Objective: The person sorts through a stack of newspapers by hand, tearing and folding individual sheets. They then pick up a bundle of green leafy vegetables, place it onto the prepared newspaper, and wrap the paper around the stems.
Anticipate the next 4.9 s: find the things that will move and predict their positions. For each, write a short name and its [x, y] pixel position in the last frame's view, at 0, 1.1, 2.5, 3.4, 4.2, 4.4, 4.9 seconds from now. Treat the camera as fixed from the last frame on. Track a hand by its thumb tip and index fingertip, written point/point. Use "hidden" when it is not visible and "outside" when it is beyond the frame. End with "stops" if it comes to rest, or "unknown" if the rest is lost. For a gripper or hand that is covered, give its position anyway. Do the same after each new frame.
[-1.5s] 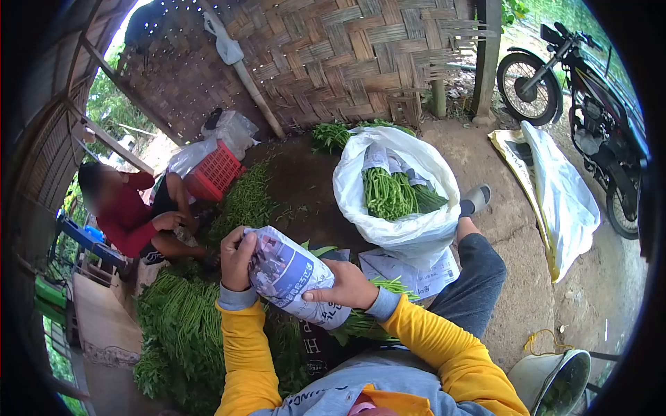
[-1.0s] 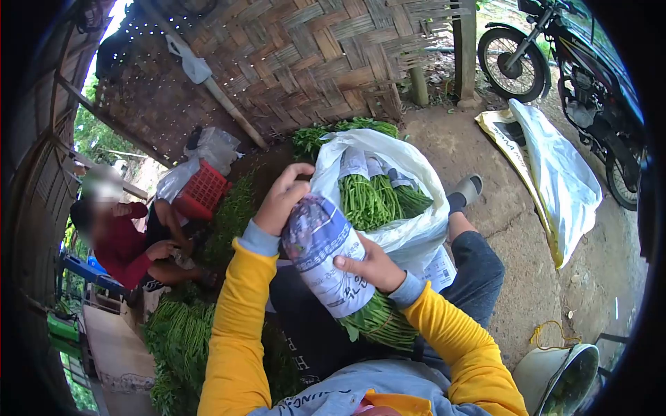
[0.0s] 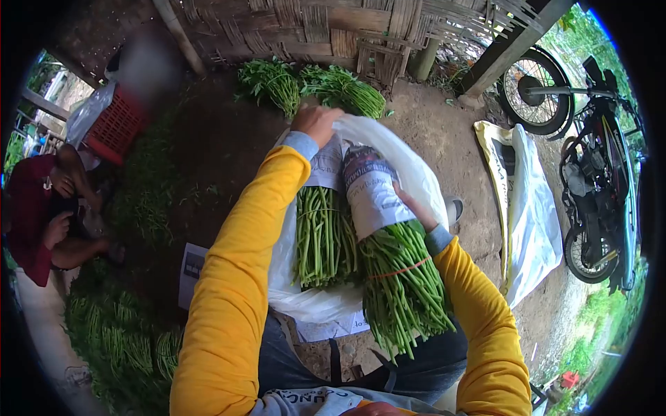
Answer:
newspaper-wrapped bundle of greens: [390, 244] [392, 214] [395, 206] stops
large white plastic bag of vegetables: [349, 218] [358, 215] [358, 218] [368, 219] outside stops
newspaper section with colorful photo and red advert: [331, 324] [331, 324] [331, 324] [331, 324] outside outside outside
left hand: [335, 130]/[342, 113] [358, 296]/[357, 284] [221, 274]/[221, 270] [313, 302]/[321, 296] outside/[96, 375] [115, 415]/[104, 378] outside/[201, 408]
right hand: [396, 182]/[381, 183] [410, 223]/[413, 199] [462, 260]/[470, 245] [443, 265]/[436, 251] [415, 414]/[440, 366] outside/[304, 413] outside

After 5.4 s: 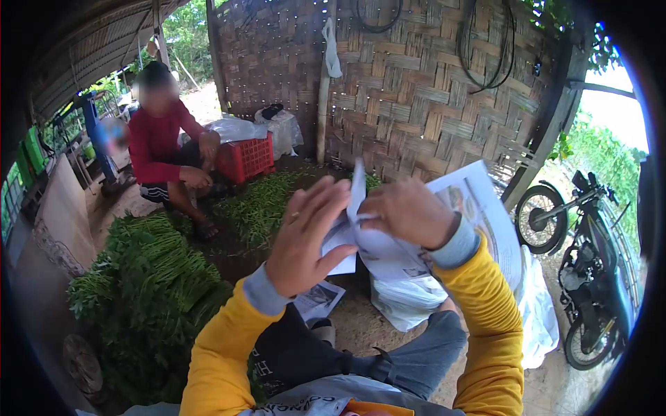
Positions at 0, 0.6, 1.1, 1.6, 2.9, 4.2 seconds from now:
newspaper section with colorful photo and red advert: [341, 244] [332, 319] [329, 316] [297, 301] [282, 298] [262, 317]
newspaper sheet with phone photo: [458, 229] [429, 303] [392, 313] [396, 283] [392, 286] [352, 280]
left hand: [354, 245]/[349, 195] [390, 268]/[382, 266] [366, 266]/[360, 273] [295, 289]/[292, 283] [225, 305]/[212, 301] [209, 287]/[213, 289]
right hand: [370, 224]/[369, 210] [394, 273]/[405, 260] [372, 274]/[383, 266] [414, 269]/[420, 265] [446, 263]/[449, 258] [373, 231]/[371, 234]

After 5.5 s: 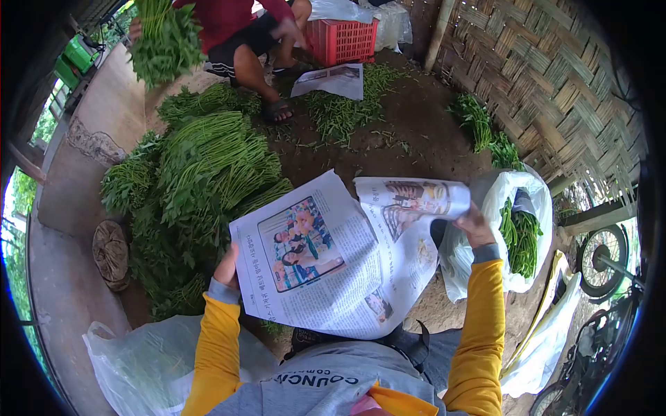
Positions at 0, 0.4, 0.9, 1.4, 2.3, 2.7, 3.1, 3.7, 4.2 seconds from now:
newspaper sheet with phone photo: [408, 234] [413, 218] [407, 239] [409, 239] [406, 247] [398, 243] [397, 247] [395, 254] [400, 257]
left hand: [236, 243]/[253, 240] [235, 242]/[248, 237] [241, 241]/[248, 235] [229, 226]/[234, 229] [226, 225]/[228, 224] [220, 239]/[235, 234] [225, 238]/[232, 233] [227, 248]/[235, 244] [227, 247]/[235, 240]
right hand: [460, 217]/[455, 199] [462, 218]/[463, 208] [458, 209]/[459, 203] [464, 205]/[464, 205] [464, 215]/[470, 223] [464, 223]/[457, 220] [461, 220]/[462, 233] [458, 231]/[457, 244] [466, 229]/[457, 235]

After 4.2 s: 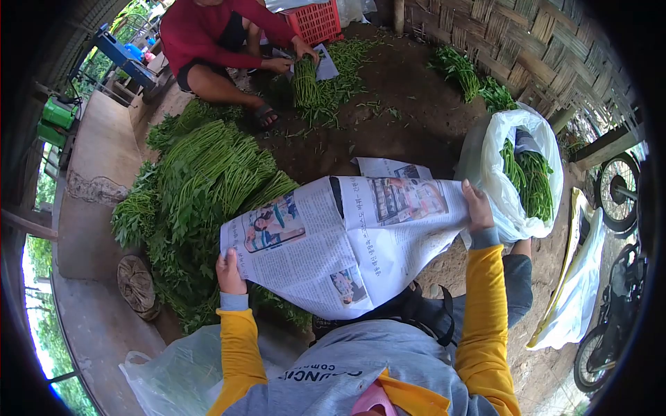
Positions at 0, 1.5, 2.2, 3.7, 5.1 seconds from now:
newspaper section with colorful photo and red advert: [293, 248] [297, 250] [272, 255] [412, 211] [434, 266]
newspaper sheet with phone photo: [401, 224] [401, 231] [417, 247] [450, 214] [479, 262]
left hand: [228, 250]/[235, 242] [234, 251]/[241, 246] [215, 254]/[222, 249] [410, 229]/[415, 204] [434, 245]/[423, 190]
right hand: [464, 180]/[456, 188] [454, 204]/[451, 203] [479, 239]/[478, 240] [496, 246]/[506, 224] [478, 265]/[476, 256]

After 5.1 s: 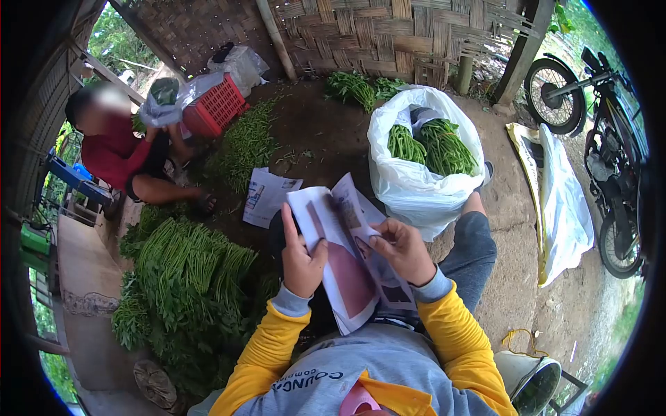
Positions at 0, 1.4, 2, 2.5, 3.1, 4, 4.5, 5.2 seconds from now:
newspaper section with colorful photo and red advert: [335, 260] [298, 248] [283, 240] [267, 246] [281, 281] [264, 303] stops
newspaper sheet with phone photo: [373, 239] [337, 267] [335, 275] [333, 275] [334, 275] [346, 229] [394, 176] [398, 239]
newspaper sheet with kitchen appliance photo: hidden hidden hidden hidden [299, 226] [291, 249] [252, 263] [277, 293]
left hand: [323, 244]/[290, 208] [313, 257]/[306, 246] [311, 255]/[307, 247] [318, 259]/[310, 248] [307, 252]/[306, 247] [268, 258]/[270, 251] [185, 282]/[191, 278] [200, 294]/[201, 297]
right hand: [372, 242]/[368, 235] [322, 266]/[324, 258] [318, 265]/[318, 257] [317, 262]/[317, 255] [320, 263]/[323, 259] [357, 218]/[350, 209] [468, 117]/[467, 116] [350, 183]/[343, 160]

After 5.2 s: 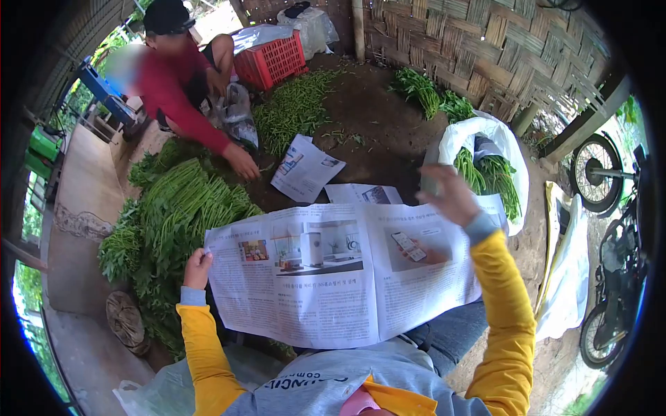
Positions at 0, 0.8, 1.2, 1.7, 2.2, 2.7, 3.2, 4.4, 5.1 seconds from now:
newspaper section with colorful photo and red advert: [367, 336] [367, 336] [367, 336] [367, 336] [367, 336] [367, 336] [367, 336] hidden [259, 228]
newspaper sheet with phone photo: [432, 260] [431, 260] [435, 261] [416, 250] [442, 258] [490, 195] [353, 134] [291, 194] [291, 194]
newspaper sheet with kitchen appliance photo: [293, 276] [328, 282] [330, 280] [324, 273] [329, 266] [256, 212] [253, 202] [298, 142] [277, 167]
left hand: [210, 254]/[210, 257] [373, 205]/[369, 192] [377, 191]/[369, 195] [364, 186]/[356, 187] [336, 228]/[328, 212] [192, 169]/[194, 168] [165, 171]/[175, 166] [285, 291]/[291, 283] [250, 229]/[255, 230]
right hand: [423, 196]/[423, 170] [383, 208]/[386, 198] [383, 202]/[388, 197] [425, 232]/[416, 192] [499, 238]/[500, 231] [542, 185]/[539, 179] [373, 141]/[379, 138] [329, 156]/[338, 145] [407, 175]/[402, 166]

